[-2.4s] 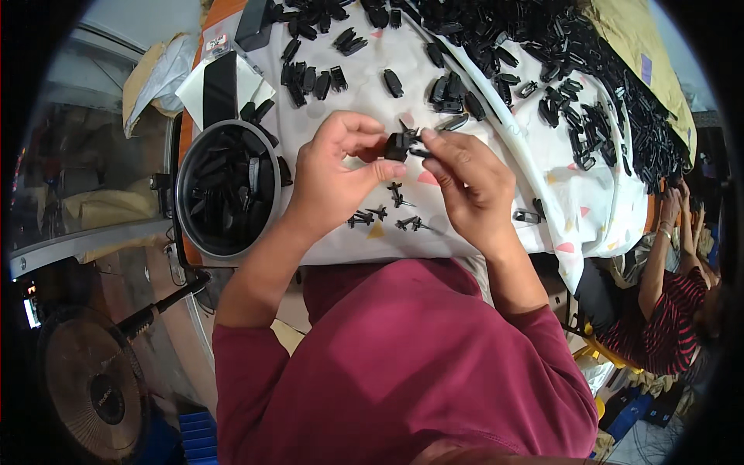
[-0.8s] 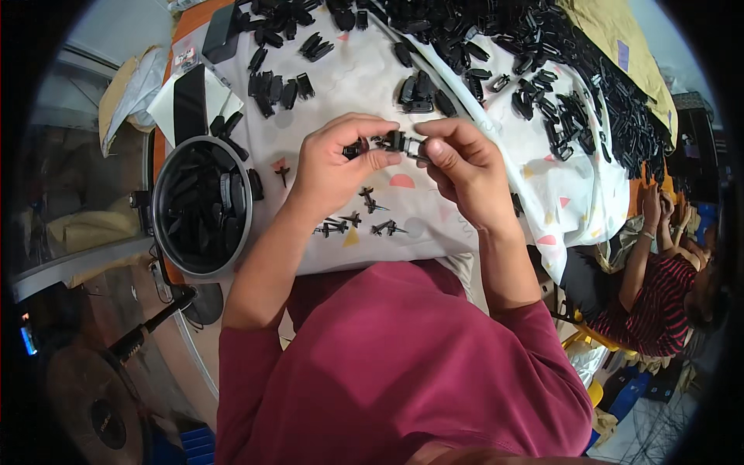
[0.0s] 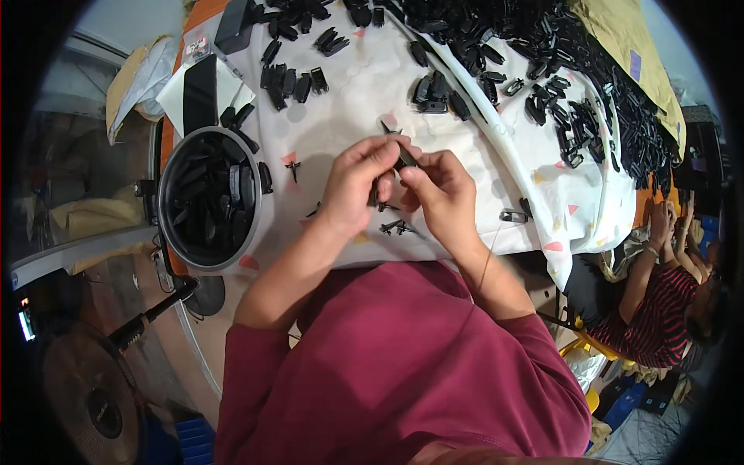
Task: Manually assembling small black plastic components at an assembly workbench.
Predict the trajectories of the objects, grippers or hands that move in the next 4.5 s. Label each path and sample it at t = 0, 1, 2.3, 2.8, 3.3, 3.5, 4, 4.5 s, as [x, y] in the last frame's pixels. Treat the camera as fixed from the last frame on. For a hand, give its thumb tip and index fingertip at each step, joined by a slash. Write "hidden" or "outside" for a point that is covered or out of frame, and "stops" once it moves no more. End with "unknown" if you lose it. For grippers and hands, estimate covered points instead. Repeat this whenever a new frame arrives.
bunch of black plastic parts: hidden hidden [543, 24] [537, 24] [518, 59] [500, 62] [504, 93] [484, 85]
left hand: [392, 142]/[405, 139] [337, 122]/[330, 108] [527, 19]/[536, 5] [524, 19]/outside [498, 53]/[512, 20] [470, 65]/[480, 26] [476, 85]/[494, 43] [463, 63]/[483, 42]
right hand: [405, 170]/[407, 163] [572, 112]/[588, 115] [565, 6]/[569, 14] outside [521, 18]/[525, 17] [508, 31]/[515, 18] [571, 79]/[581, 84] [502, 86]/[509, 62]

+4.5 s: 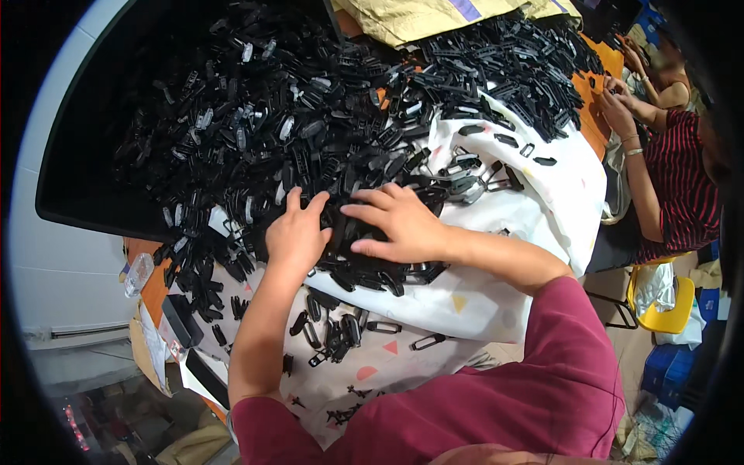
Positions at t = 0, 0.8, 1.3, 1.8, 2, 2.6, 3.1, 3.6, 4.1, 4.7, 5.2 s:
bunch of black plastic parts: [355, 242] [332, 287] [346, 328] [346, 328] [346, 328] [346, 328] [345, 318] [338, 347] stops
bunch of black plastic parts: hidden hidden hidden hidden hidden hidden hidden hidden [227, 163] [226, 218] [274, 269]
left hand: [326, 234]/[322, 195] [317, 297]/[306, 246] [308, 295]/[297, 267] [325, 258]/[305, 219] [325, 256]/[309, 224] [320, 252]/[307, 223] [321, 322]/[314, 302] [256, 332]/[242, 316] [192, 202]/[176, 181] [228, 235]/[219, 220] [240, 273]/[217, 248]
right hand: [361, 247]/[350, 209] [332, 287]/[324, 247] [411, 164]/[411, 142] [392, 119]/[398, 102] [399, 116]/[403, 104] [321, 181]/[334, 139] [356, 304]/[330, 276] [372, 329]/[347, 325] [264, 100]/[284, 65] [221, 218]/[227, 180] [305, 153]/[333, 119]

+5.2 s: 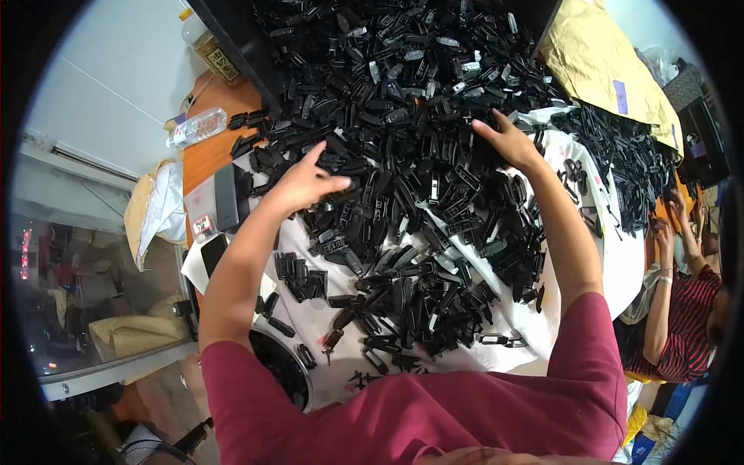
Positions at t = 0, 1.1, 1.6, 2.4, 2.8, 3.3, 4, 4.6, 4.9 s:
round metal bowl: [279, 366] [279, 366] [279, 366] [279, 366] [279, 366] [265, 360] [193, 395] [243, 369] [269, 400]
bunch of black plastic parts: [418, 305] [418, 305] [418, 305] [413, 300] [405, 285] stops
bunch of black plastic parts: [378, 203] [364, 255] [378, 302] [404, 301] hidden hidden hidden hidden hidden
left hand: [347, 188]/[322, 150] [362, 291]/[348, 242] [346, 346]/[341, 293] [373, 314]/[366, 296] [367, 340]/[353, 329] [248, 382]/[244, 374] [175, 391]/[170, 386] [207, 389]/[198, 375] [310, 381]/[277, 356]
right hand: [474, 125]/[498, 113] [368, 277]/[353, 219] [494, 258]/[506, 220] [452, 304]/[444, 266] [485, 282]/[476, 266] [452, 293]/[443, 277] [472, 290]/[457, 272] [492, 294]/[473, 280] [462, 354]/[456, 325]

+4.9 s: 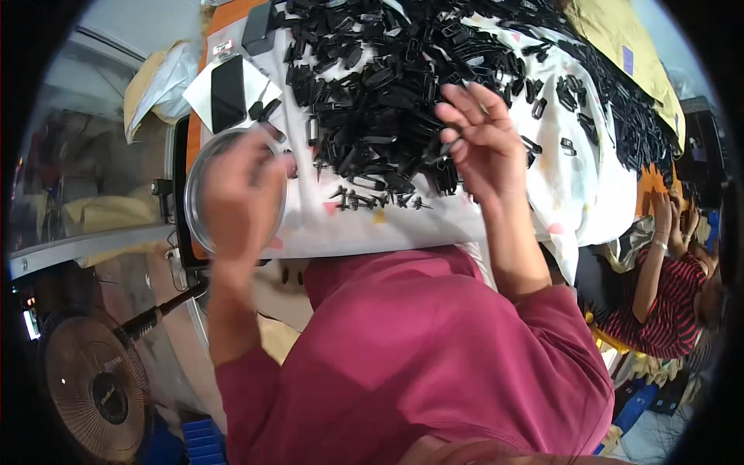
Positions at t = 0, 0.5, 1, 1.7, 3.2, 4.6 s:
black plastic clip cover: hidden hidden [385, 169] [400, 159] hidden hidden
black plastic clip frame: [451, 142] [412, 165] [408, 160] [423, 160] hidden hidden
black plastic clip cover: hidden hidden hidden hidden [382, 120] [421, 142]
black plastic clip frame: hidden hidden hidden hidden [452, 91] [440, 143]
left hand: [292, 162]/[264, 126] [384, 168]/[369, 164] [371, 179]/[367, 182] [401, 173]/[386, 151] [383, 127]/[370, 120] [420, 154]/[406, 129]
right hand: [475, 133]/[471, 88] [431, 180]/[419, 154] [421, 162]/[414, 140] [425, 173]/[421, 147] [444, 98]/[457, 91] [453, 132]/[454, 145]

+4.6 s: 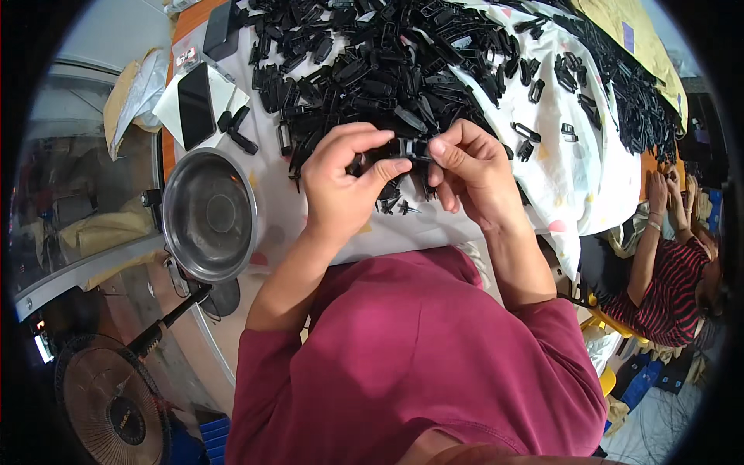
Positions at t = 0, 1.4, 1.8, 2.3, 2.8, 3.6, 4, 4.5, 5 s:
black plastic clip frame: [423, 149] [396, 154] hidden hidden hidden hidden hidden hidden hidden
black plastic clip cover: hidden hidden hidden [386, 113] [402, 115] [440, 122] [432, 127] [429, 149] hidden
black plastic clip frame: hidden hidden hidden [444, 95] [480, 92] [454, 114] [458, 134] [438, 155] hidden
left hand: [401, 161]/[383, 134] [361, 144]/[379, 121] [336, 127]/[336, 120] [409, 116]/[390, 115] [420, 120]/[402, 111] [445, 139]/[425, 117] [432, 141]/[420, 109] [418, 149]/[417, 131] [234, 174]/[224, 164]
right hand: [437, 136]/[439, 149] [400, 162]/[400, 138] [430, 128]/[431, 113] [442, 101]/[450, 92] [467, 99]/[483, 90] [470, 120]/[456, 94] [458, 147]/[463, 118] [428, 166]/[429, 142] [431, 120]/[445, 101]

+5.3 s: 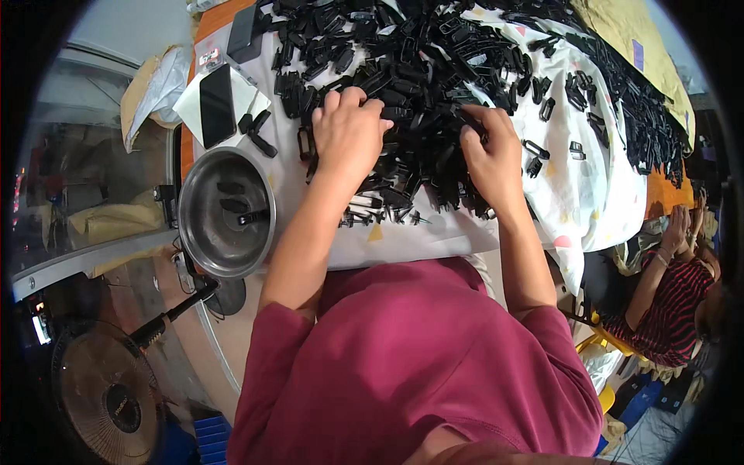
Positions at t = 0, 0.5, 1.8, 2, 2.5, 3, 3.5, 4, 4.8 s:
black plastic clip frame: [471, 121] [433, 136] hidden hidden hidden hidden hidden hidden hidden
black plastic clip cover: hidden hidden hidden [403, 102] [417, 114] [424, 137] hidden hidden hidden
black plastic clip frame: hidden hidden [461, 98] [464, 105] [445, 114] [433, 142] hidden hidden hidden
black plastic clip cover: hidden hidden hidden hidden hidden hidden hidden [427, 111] [429, 139]
black plastic clip frame: hidden hidden hidden hidden hidden hidden hidden [460, 108] [435, 148]
left hand: [389, 126]/[379, 110] [412, 148]/[403, 111] [404, 106]/[404, 95] [402, 107]/[399, 92] [417, 124]/[410, 103] [416, 142]/[421, 124] [369, 107]/[365, 100] [423, 124]/[415, 106] [431, 151]/[437, 132]
right hand: [468, 131]/[470, 112] [440, 148]/[430, 124] [461, 124]/[463, 111] [476, 117]/[478, 106] [447, 128]/[452, 90] [439, 162]/[437, 128] [468, 129]/[481, 120] [474, 111]/[473, 83] [448, 163]/[445, 137]

